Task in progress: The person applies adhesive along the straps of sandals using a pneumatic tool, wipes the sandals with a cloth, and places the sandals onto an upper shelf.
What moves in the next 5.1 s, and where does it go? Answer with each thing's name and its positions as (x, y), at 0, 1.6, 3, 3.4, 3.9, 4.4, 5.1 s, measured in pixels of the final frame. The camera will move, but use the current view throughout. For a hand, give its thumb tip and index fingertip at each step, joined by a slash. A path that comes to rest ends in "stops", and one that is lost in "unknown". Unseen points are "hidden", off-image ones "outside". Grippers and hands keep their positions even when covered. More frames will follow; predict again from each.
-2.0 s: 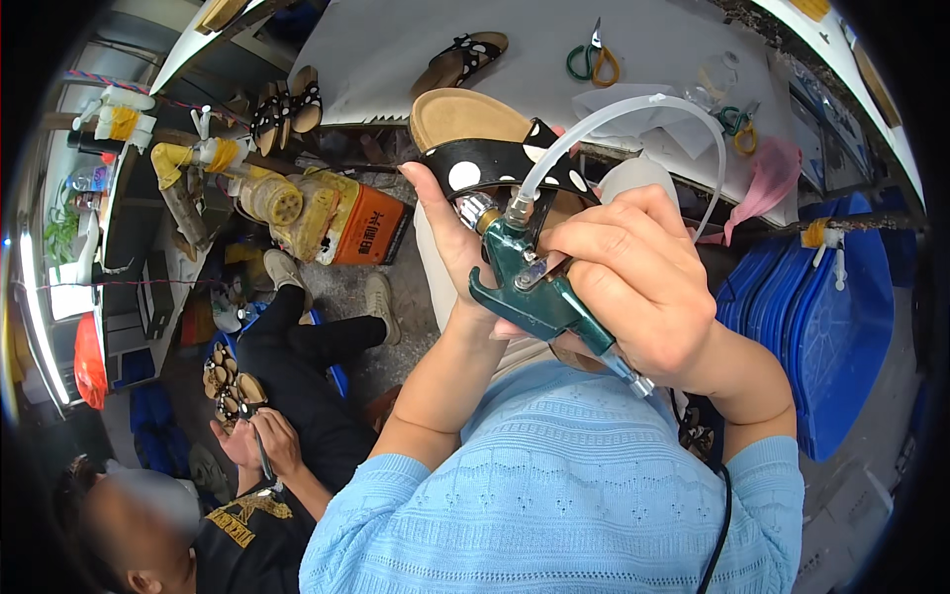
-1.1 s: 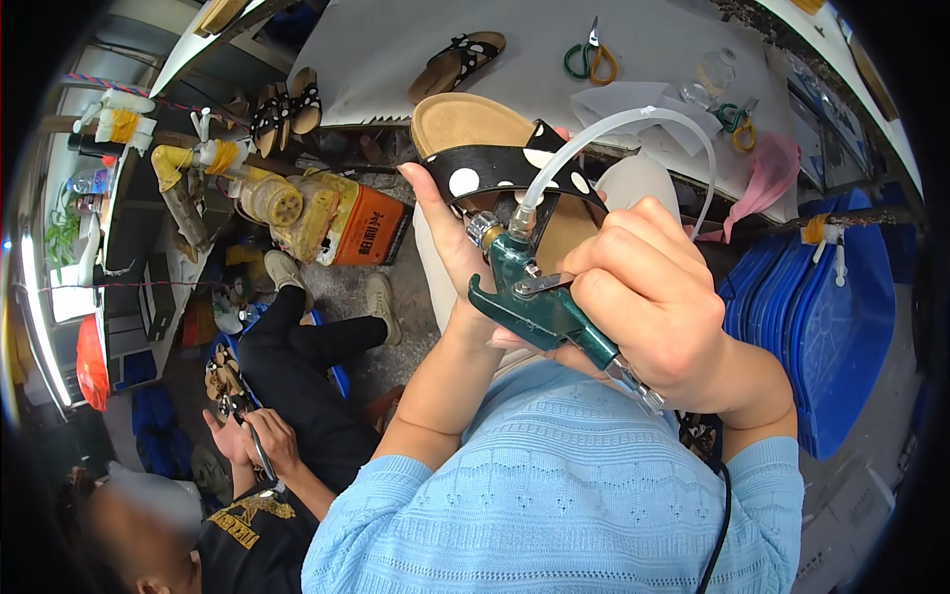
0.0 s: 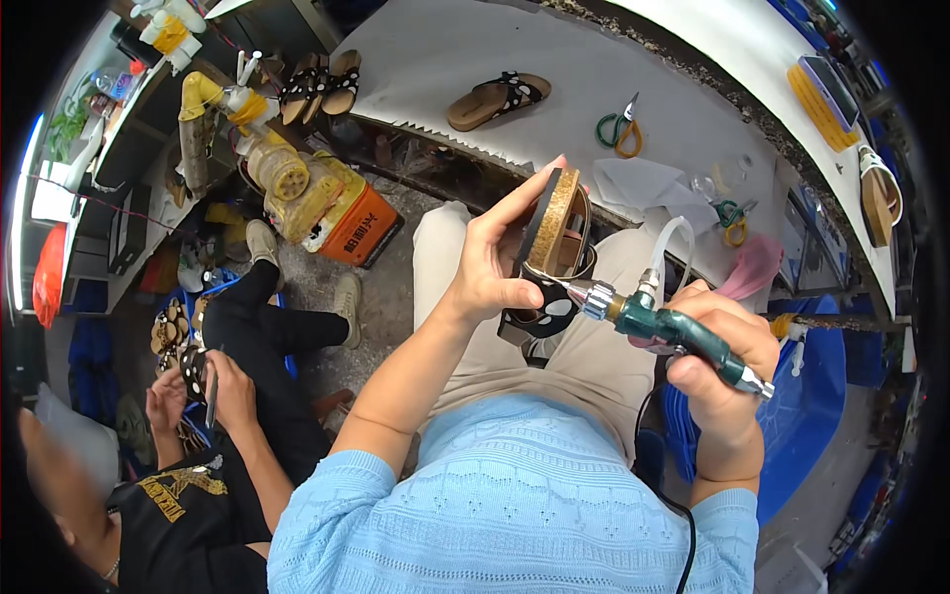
green pneumatic glue gun: (665, 327) (763, 277) hidden (640, 428) (645, 379) (649, 391) (710, 397)
black polka-dot sandal: (549, 260) outside stops
black polka-dot sandal: (499, 99) (496, 89) (572, 353) (629, 404) (637, 276) (663, 262) (662, 244)
left hand: (540, 302)/(554, 164) (489, 100)/(483, 83) (440, 250)/(533, 212) (419, 293)/(585, 212) (450, 294)/(605, 202) (450, 269)/(617, 197) (509, 248)/(601, 177)
right hand: (638, 384)/(662, 351) (801, 303)/(756, 312) unknown

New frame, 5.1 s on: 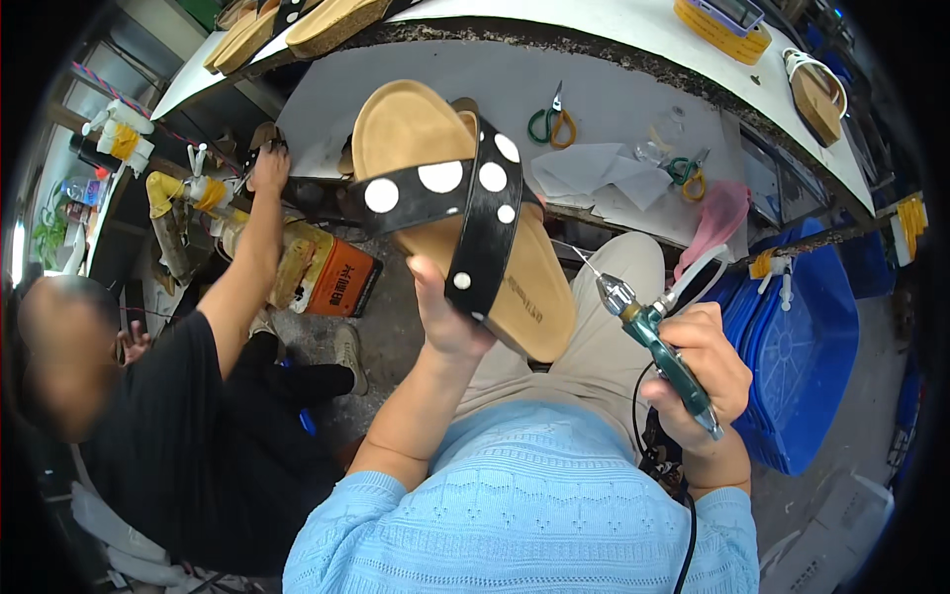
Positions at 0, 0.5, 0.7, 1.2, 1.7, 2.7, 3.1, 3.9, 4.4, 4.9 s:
green pneumatic glue gun: (663, 353) (528, 395) (519, 391) (509, 388) (536, 393) (633, 265) (620, 248) (633, 236) (672, 296) (536, 310)
black polka-dot sandal: (463, 220) (483, 214) (473, 213) (469, 215) (480, 219) (500, 262) (506, 267) (507, 263) (495, 242) (499, 215)
left hand: (400, 264)/(498, 175) (372, 218)/(514, 141) (361, 224)/(498, 140) (358, 220)/(502, 140) (361, 218)/(499, 131) (386, 194)/(525, 149) (393, 199)/(502, 157) (394, 198)/(528, 150) (387, 178)/(502, 148) (411, 188)/(510, 168)
right hand: (611, 392)/(652, 363) (565, 413)/(576, 383) (562, 413)/(571, 382) (557, 408)/(568, 385) (580, 417)/(597, 392) (595, 296)/(638, 273) (592, 265)/(619, 247) (607, 245)/(620, 253) (631, 342)/(653, 310) (522, 347)/(569, 312)

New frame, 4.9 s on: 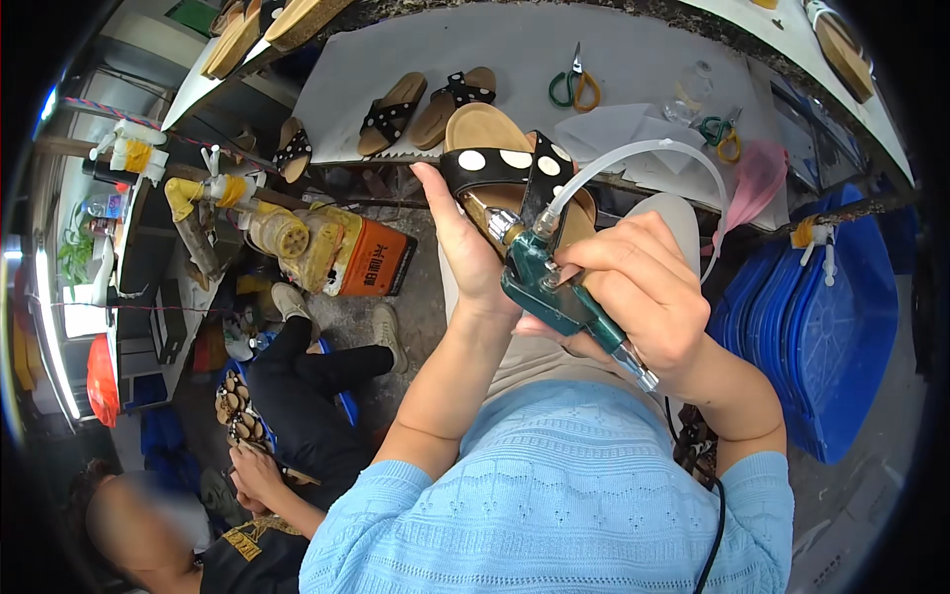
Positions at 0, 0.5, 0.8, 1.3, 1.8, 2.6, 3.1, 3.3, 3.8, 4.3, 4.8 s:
green pneumatic glue gun: (549, 290) (544, 289) (547, 291) (578, 315) (791, 280) (735, 217) (727, 232) (711, 272) (635, 285) (626, 287) (627, 300)
black polka-dot sandal: (512, 186) (521, 196) (525, 193) (509, 204) outside stops
black polka-dot sandal: (453, 102) (453, 102) (453, 102) (453, 102) (453, 102) (476, 113) (489, 135) (510, 168) (501, 175) (485, 183) (482, 180)
left hand: (412, 166)/(518, 135) (428, 181)/(535, 151) (429, 167)/(538, 139) (409, 185)/(481, 140) outside (487, 138)/(449, 116) (500, 179)/(478, 138) (472, 185)/(535, 146) (440, 190)/(552, 132) (422, 205)/(553, 134) (385, 208)/(543, 127)
right hand: (536, 330)/(585, 291) (545, 328)/(581, 294) (551, 329)/(590, 298) (574, 346)/(613, 314) (786, 370)/(764, 303) (748, 243)/(722, 265) (746, 270)/(712, 274) (699, 335)/(698, 295) (600, 314)/(656, 296) (597, 307)/(652, 298) (610, 336)/(656, 317)

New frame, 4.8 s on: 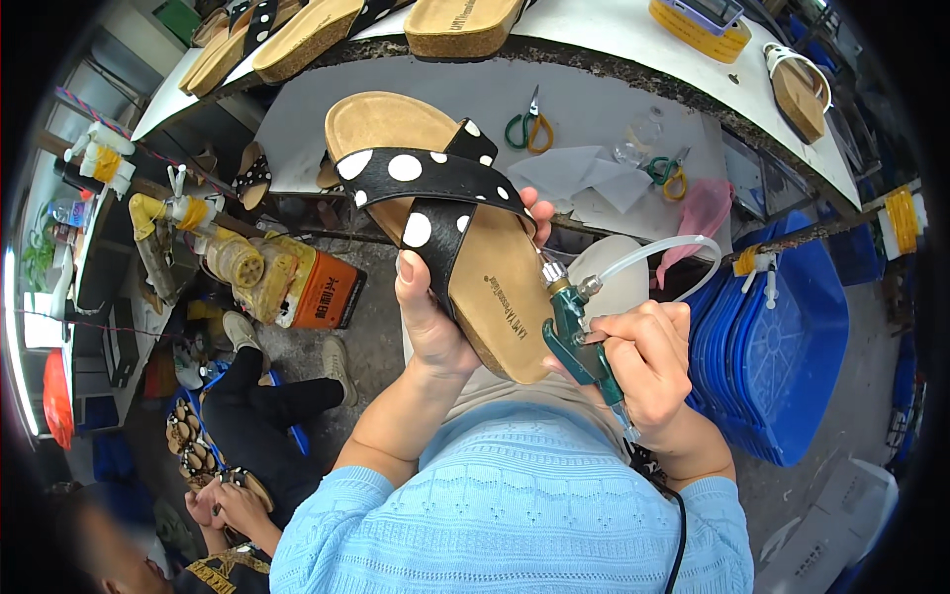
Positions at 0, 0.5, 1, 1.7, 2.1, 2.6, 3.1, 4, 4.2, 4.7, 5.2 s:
green pneumatic glue gun: (576, 339) (597, 367) (490, 361) (382, 421) (387, 416) (404, 423) (427, 399) (488, 291) (498, 294) (516, 286) (549, 300)
black polka-dot sandal: (445, 230) (437, 212) (395, 214) (319, 296) (333, 287) (325, 287) (329, 269) (390, 303) (392, 305) (393, 303) (410, 292)
left hand: (361, 257)/(504, 182) (340, 245)/(466, 172) (316, 254)/(431, 182) (245, 330)/(340, 235) (251, 321)/(346, 227) (250, 329)/(350, 226) (254, 323)/(333, 213) (293, 257)/(412, 188) (293, 259)/(408, 185) (283, 259)/(408, 184) (307, 248)/(421, 192)
right hand: (561, 370)/(603, 352) (547, 397)/(599, 364) (470, 392)/(502, 357) (397, 440)/(402, 404) (409, 442)/(417, 406) (401, 452)/(430, 418) (426, 439)/(456, 399) (471, 312)/(508, 290) (473, 318)/(513, 294) (477, 317)/(519, 297) (512, 337)/(542, 306)

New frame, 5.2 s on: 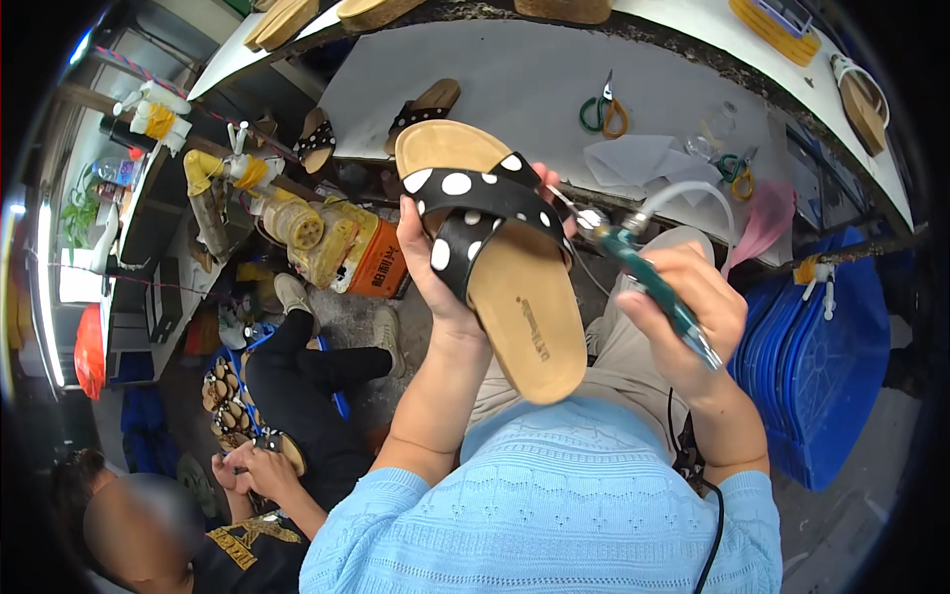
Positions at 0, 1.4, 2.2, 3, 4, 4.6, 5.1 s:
green pneumatic glue gun: (643, 275) (459, 339) (599, 296) (731, 267) (576, 245) (553, 232) (539, 153)
black polka-dot sandal: (494, 255) (426, 249) (398, 278) (522, 149) (400, 233) (411, 203) (373, 294)
left hand: (388, 199)/(515, 153) (338, 242)/(462, 187) (282, 257)/(382, 155) outside (320, 203)/(300, 156) (343, 188)/(327, 159) (334, 293)/(314, 263)
right hand: (603, 309)/(635, 280) (452, 371)/(488, 339) (517, 364)/(583, 341) (607, 285)/(664, 306) (491, 288)/(540, 292) (495, 272)/(523, 259) (550, 177)/(548, 156)

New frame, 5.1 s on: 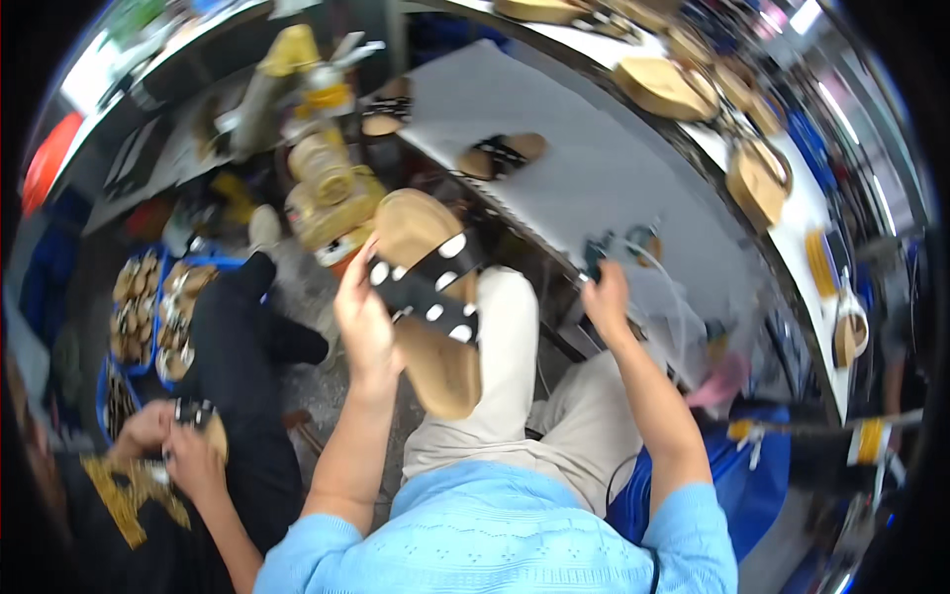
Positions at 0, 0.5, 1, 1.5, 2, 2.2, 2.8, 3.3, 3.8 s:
black polka-dot sandal: (427, 301) (499, 351) (549, 378) (549, 380) (286, 328) (372, 340) (557, 376) (550, 425) (523, 457)
white cloth: (670, 311) (670, 311) (701, 319) (763, 341) (756, 326) (753, 320) (744, 303) (649, 368) (616, 392)
left hand: (386, 275)/(383, 233) (482, 309)/(487, 283) (533, 343)/(533, 309) (509, 372)/(518, 321) (258, 322)/(241, 293) (320, 310)/(312, 287) (545, 331)/(552, 287) (571, 373)/(581, 359) (558, 399)/(569, 384)
right hand: (593, 280)/(602, 262) (657, 260)/(661, 255) (699, 325)/(712, 316) (729, 312)/(737, 305) (699, 291)/(705, 287) (705, 291)/(710, 288) (736, 288)/(736, 289) (654, 373)/(654, 355) (583, 416)/(581, 403)

